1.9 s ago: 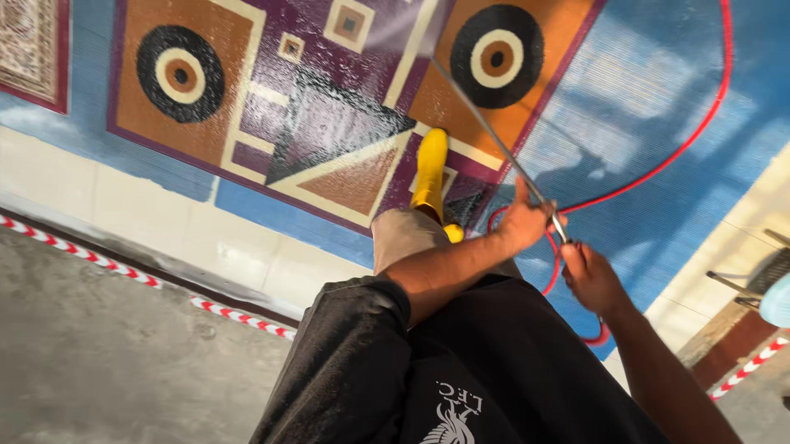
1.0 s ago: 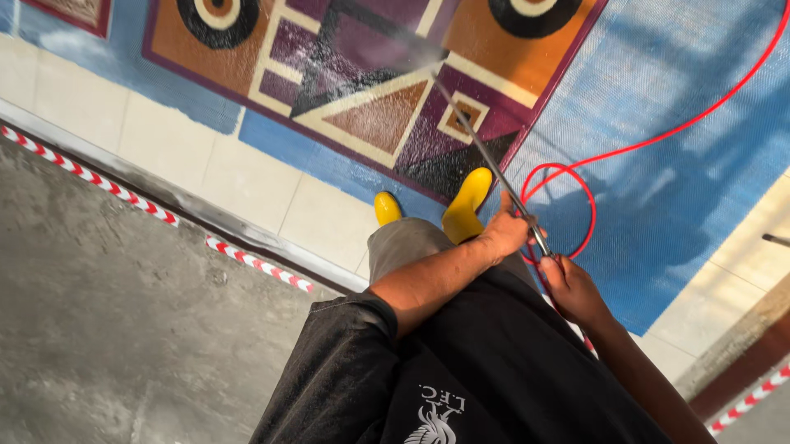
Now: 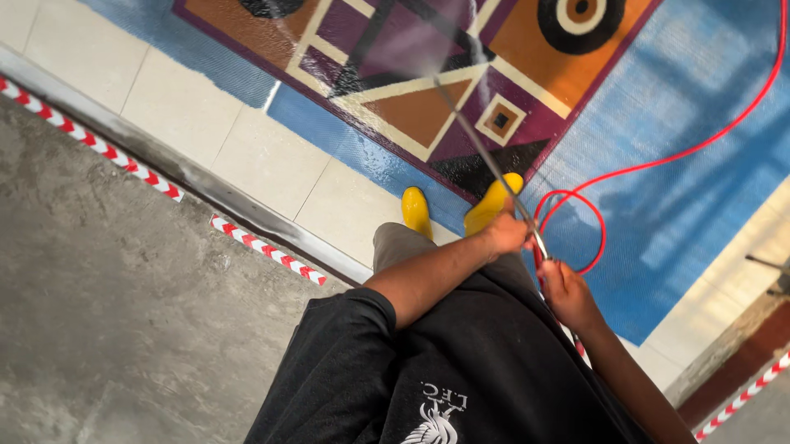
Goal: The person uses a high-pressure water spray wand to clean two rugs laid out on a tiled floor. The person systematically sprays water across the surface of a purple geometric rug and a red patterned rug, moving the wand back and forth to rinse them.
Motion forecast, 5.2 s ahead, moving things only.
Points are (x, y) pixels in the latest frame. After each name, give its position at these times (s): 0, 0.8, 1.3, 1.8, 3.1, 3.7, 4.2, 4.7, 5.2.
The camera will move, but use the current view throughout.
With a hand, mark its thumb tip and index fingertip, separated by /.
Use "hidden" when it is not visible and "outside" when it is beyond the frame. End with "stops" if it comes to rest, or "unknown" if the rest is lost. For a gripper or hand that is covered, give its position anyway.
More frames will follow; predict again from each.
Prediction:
metal spray wand with red hose: (499, 176) (564, 153) (597, 178) (629, 85) outside outside outside outside outside
left hand: (537, 223)/(517, 204) (594, 192)/(565, 175) (609, 211)/(613, 221) (644, 134)/(620, 136) (595, 55)/(584, 26) (627, 30)/(613, 19) outside outside outside
right hand: (550, 262)/(543, 277) (606, 217)/(587, 238) (648, 218)/(624, 245) (672, 125)/(637, 159) (610, 21)/(580, 48) (644, 12)/(619, 36) outside outside outside

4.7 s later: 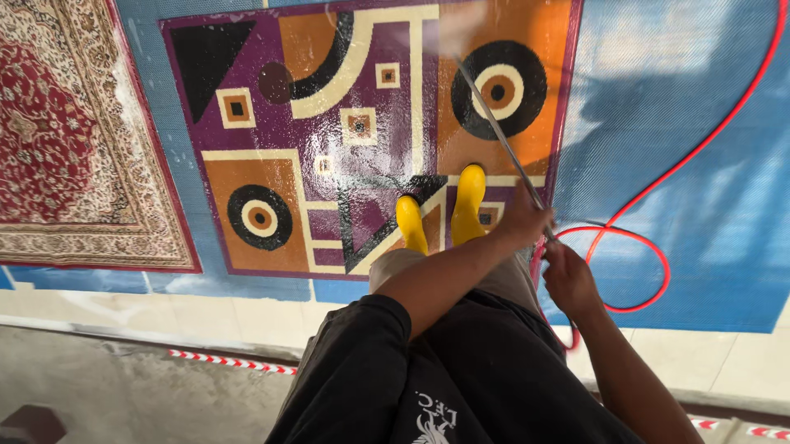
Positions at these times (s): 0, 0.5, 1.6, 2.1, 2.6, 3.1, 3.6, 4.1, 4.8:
metal spray wand with red hose: (511, 153) (513, 152) (379, 193) (403, 231) (395, 63) outside outside outside outside
left hand: (555, 208)/(539, 181) (560, 222)/(520, 178) (438, 255)/(404, 203) (430, 250)/(434, 230) (295, 259)/(292, 257) (303, 162)/(297, 149) (286, 171)/(285, 170) (292, 170)/(293, 173) (346, 128)/(349, 131)
right hand: (550, 242)/(542, 255) (548, 267)/(535, 279) (447, 294)/(444, 298) (452, 293)/(455, 304) (438, 112)/(442, 140) outside outside outside outside/(429, 23)

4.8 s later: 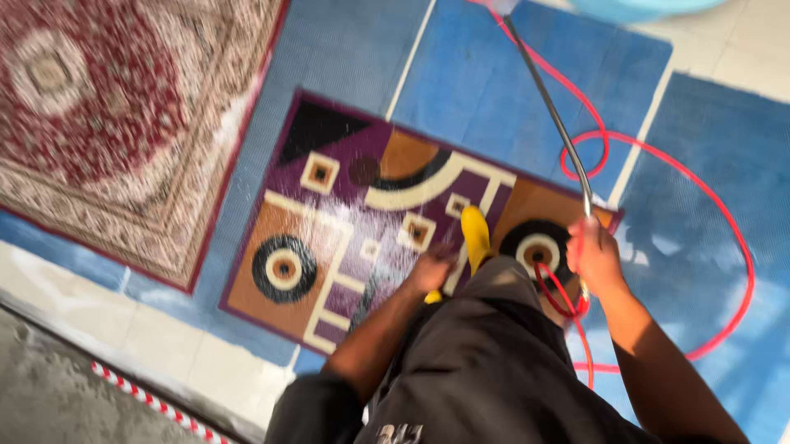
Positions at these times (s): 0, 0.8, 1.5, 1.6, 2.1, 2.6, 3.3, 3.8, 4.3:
metal spray wand with red hose: (563, 133) (472, 342) outside outside outside outside outside (297, 438) outside
left hand: (455, 257)/(454, 259) (509, 386)/(507, 374) outside outside outside outside outside outside/(322, 427) outside
right hand: (592, 219)/(573, 233) outside outside outside outside outside outside outside outside

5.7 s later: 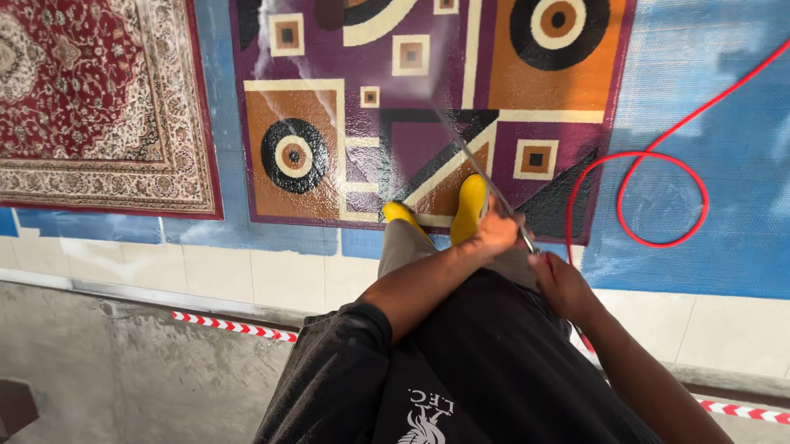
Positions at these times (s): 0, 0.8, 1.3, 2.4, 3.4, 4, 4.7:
metal spray wand with red hose: (489, 183) (519, 154) (443, 82) (302, 74) (338, 275) (273, 294) (179, 245)
left hand: (520, 218)/(508, 200) (555, 195)/(548, 197) (489, 121)/(471, 117) (357, 102)/(333, 93) (385, 299)/(380, 283) (301, 298)/(313, 302) (218, 242)/(241, 246)
right hand: (533, 256)/(538, 270) (558, 234)/(549, 252) (494, 165)/(495, 182) (362, 137)/(368, 154) (392, 344)/(403, 345) (303, 317)/(326, 321) (191, 289)/(211, 301)

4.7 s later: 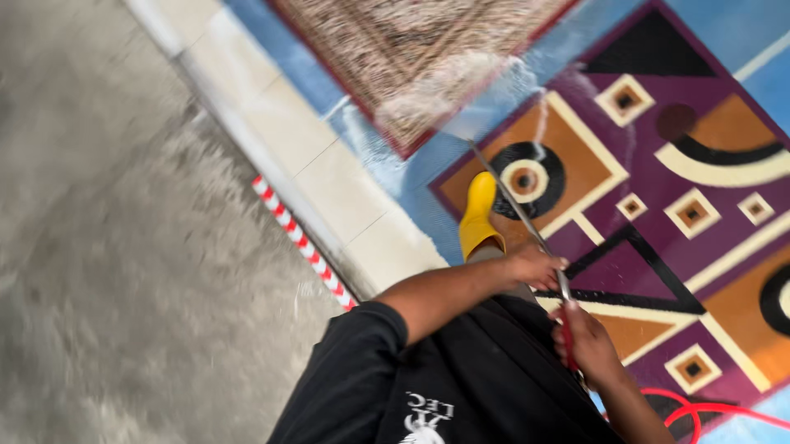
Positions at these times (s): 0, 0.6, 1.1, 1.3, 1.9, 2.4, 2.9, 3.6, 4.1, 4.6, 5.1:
metal spray wand with red hose: (528, 224) (598, 70) (579, 126) (595, 71) (607, 9) (444, 197) (413, 232) (527, 128) (496, 174) (478, 241) (526, 214)
left hand: (568, 259)/(563, 273) (619, 121)/(605, 110) (589, 179)/(584, 191) (594, 131)/(588, 140) (579, 75)/(580, 58) (429, 246)/(421, 254) (395, 277)/(383, 279) (513, 172)/(510, 166) (489, 200)/(496, 188) (458, 277)/(445, 281) (504, 250)/(508, 238)
right hand: (575, 307)/(556, 323) (620, 163)/(595, 182) (601, 174)/(568, 199) (599, 118)/(563, 145) (564, 64)/(532, 88) (417, 227)/(386, 241) (370, 272)/(347, 280) (498, 161)/(470, 176) (480, 188)/(455, 203) (463, 276)/(432, 286) (495, 262)/(471, 269)

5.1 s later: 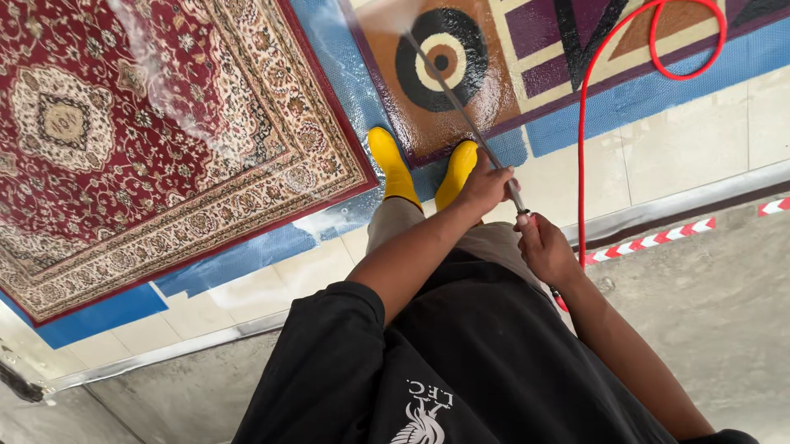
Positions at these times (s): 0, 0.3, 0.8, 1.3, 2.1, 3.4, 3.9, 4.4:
metal spray wand with red hose: (479, 138) (485, 177) (497, 203) (501, 137) (557, 150) outside outside outside
left hand: (510, 169)/(498, 154) (517, 200)/(496, 187) (532, 222)/(527, 226) (536, 176)/(506, 153) (589, 193)/(564, 178) outside outside outside
right hand: (521, 216)/(517, 234) (527, 242)/(522, 261) (532, 257)/(527, 285) (541, 225)/(531, 235) (594, 227)/(586, 247) outside outside outside

